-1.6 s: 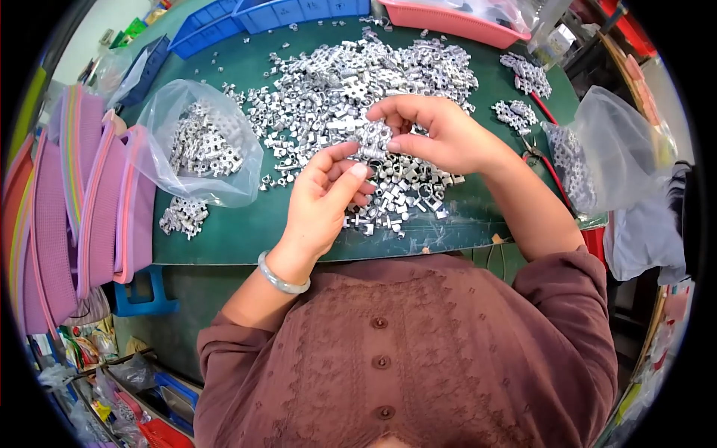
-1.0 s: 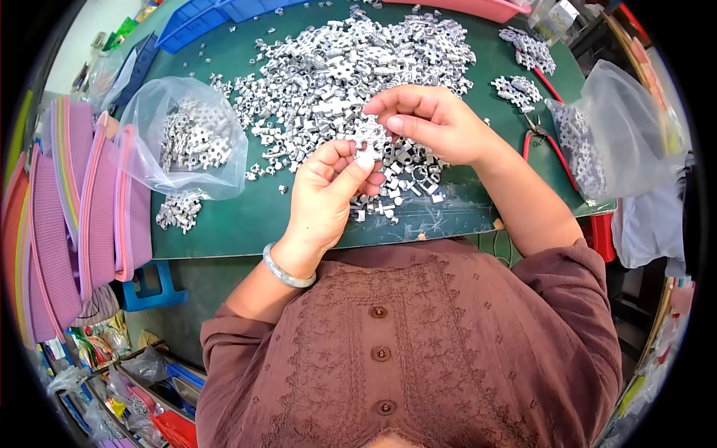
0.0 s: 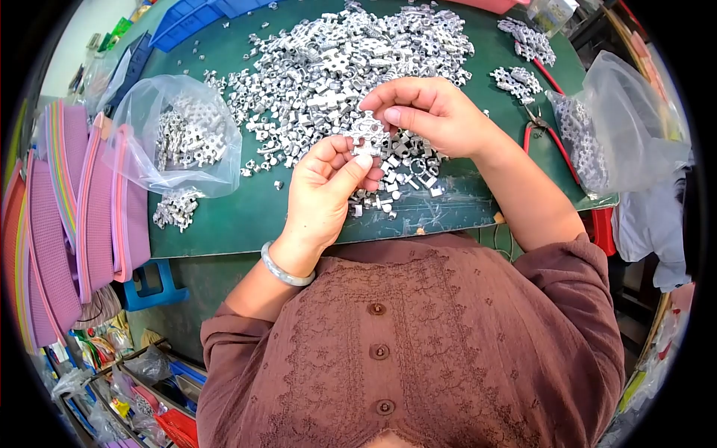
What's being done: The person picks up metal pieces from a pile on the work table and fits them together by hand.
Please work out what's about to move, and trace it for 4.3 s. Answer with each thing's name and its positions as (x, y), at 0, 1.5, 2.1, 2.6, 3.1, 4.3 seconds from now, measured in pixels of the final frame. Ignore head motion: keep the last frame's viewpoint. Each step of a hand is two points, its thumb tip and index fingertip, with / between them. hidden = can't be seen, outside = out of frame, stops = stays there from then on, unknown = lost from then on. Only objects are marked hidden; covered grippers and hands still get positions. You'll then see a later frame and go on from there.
silver perforated metal piece: (367, 132) (371, 116) (372, 118) (371, 120) (371, 122) (377, 126)
right hand: (389, 116)/(366, 108) (393, 96)/(367, 88) (392, 99)/(369, 90) (390, 105)/(369, 95) (390, 104)/(370, 95) (388, 103)/(390, 108)

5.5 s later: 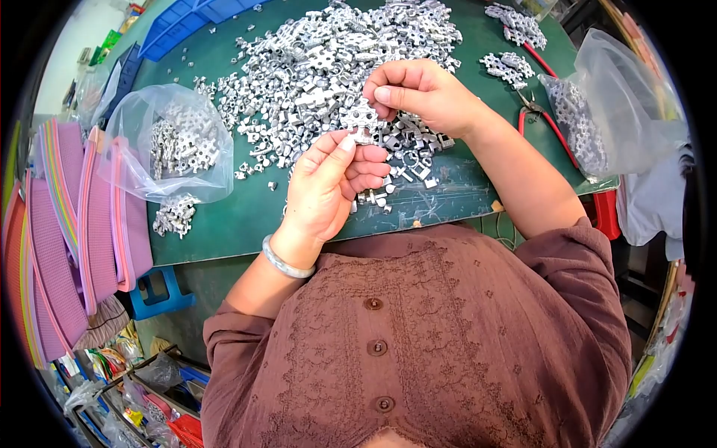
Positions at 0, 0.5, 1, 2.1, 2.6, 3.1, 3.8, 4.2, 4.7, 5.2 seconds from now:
silver perforated metal piece: (361, 120) (361, 120) (359, 119) (359, 127) (369, 130) (365, 129) (356, 131) (149, 148) hidden hidden
left hand: (345, 138)/(360, 138) (344, 138)/(360, 139) (344, 139)/(361, 137) (351, 151)/(343, 132) (363, 154)/(365, 138) (351, 145)/(369, 142) (330, 144)/(355, 144) (156, 157)/(153, 155) (300, 144)/(293, 132) (324, 127)/(316, 120)
right hand: (378, 94)/(367, 100) (377, 93)/(367, 100) (377, 96)/(367, 101) (378, 111)/(372, 106) (376, 106)/(378, 109) (375, 109)/(376, 110) (375, 111)/(376, 111) (372, 108)/(373, 108) (372, 109)/(370, 105) (372, 106)/(364, 99)

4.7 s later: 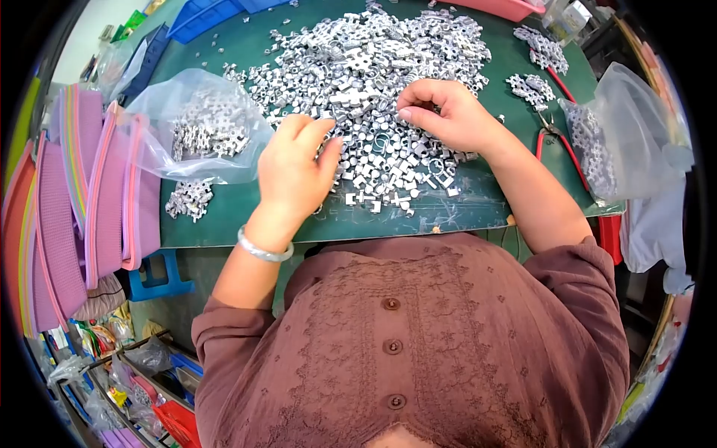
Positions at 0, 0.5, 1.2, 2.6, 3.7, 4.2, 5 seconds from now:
silver perforated metal piece: hidden (375, 113) (396, 130) (402, 132) stops
left hand: (335, 140)/(330, 127) (361, 126)/(354, 118) (392, 156)/(366, 107) (399, 154)/(379, 116) (396, 151)/(382, 117) stops

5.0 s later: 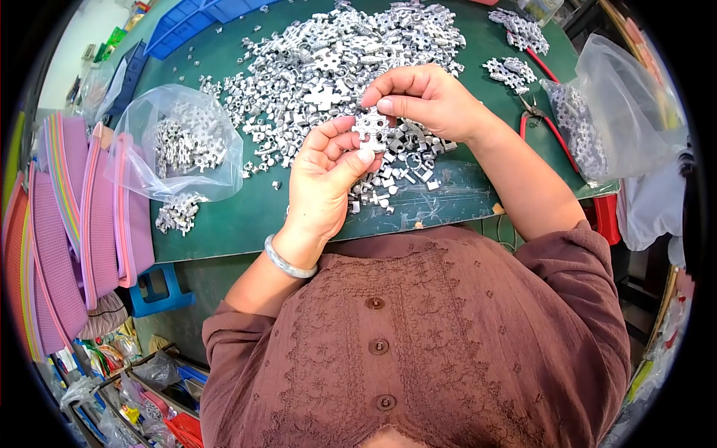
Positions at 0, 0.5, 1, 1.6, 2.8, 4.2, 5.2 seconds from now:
left hand: (366, 151)/(354, 120) (365, 150)/(354, 120) (356, 146)/(362, 133) (360, 143)/(367, 134) (360, 143)/(367, 137) (360, 146)/(366, 139) (295, 122)/(291, 104)
right hand: (382, 105)/(368, 104) (381, 103)/(368, 104) (378, 101)/(378, 107) (379, 100)/(378, 108) (383, 102)/(366, 102) (384, 108)/(363, 102) (396, 66)/(383, 59)

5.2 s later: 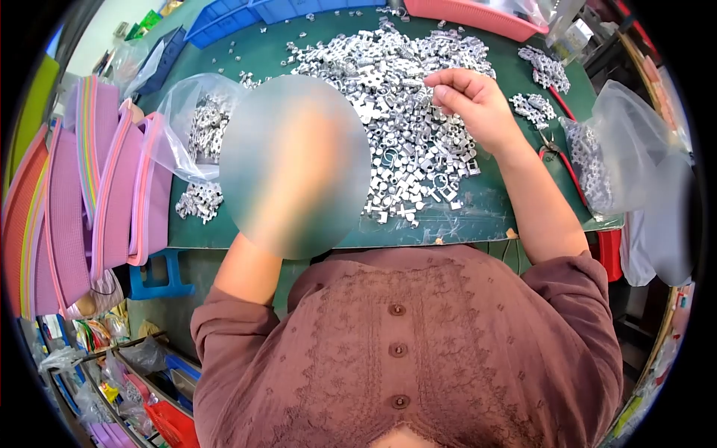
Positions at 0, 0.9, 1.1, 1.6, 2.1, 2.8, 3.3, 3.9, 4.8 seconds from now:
silver perforated metal piece: hidden hidden hidden (367, 81) (403, 106) (402, 109) (418, 107) (421, 112) (422, 116)
left hand: (340, 130)/(339, 112) (374, 140)/(373, 134) (368, 95)/(361, 82) (375, 91)/(355, 82) (397, 120)/(396, 98) (394, 127)/(392, 107) (409, 123)/(407, 112) (413, 128)/(412, 118) (407, 124)/(414, 113)
right hand: (438, 92)/(427, 85) (419, 121)/(412, 110) (423, 114)/(416, 106) (421, 118)/(415, 107) (427, 113)/(423, 103) (431, 110)/(428, 99) (437, 93)/(424, 84) (435, 95)/(423, 90) (433, 97)/(424, 95)

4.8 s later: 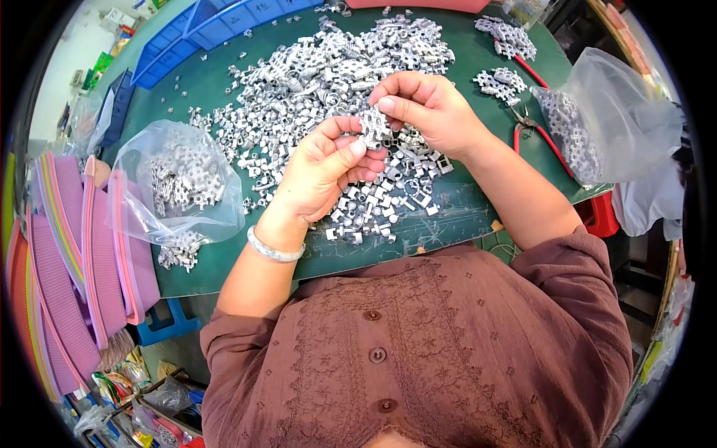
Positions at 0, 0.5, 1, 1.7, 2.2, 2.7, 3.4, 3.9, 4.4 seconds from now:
silver perforated metal piece: (374, 128) (369, 130) (367, 131) (366, 124) (366, 125) (365, 124) (365, 125) (415, 108) hidden
left hand: (360, 140)/(366, 124) (351, 141)/(366, 122) (342, 134)/(362, 128) (340, 129)/(375, 137) (343, 132)/(371, 136) (343, 132)/(372, 137) (342, 132)/(375, 136) (347, 138)/(372, 133) (354, 143)/(373, 135)

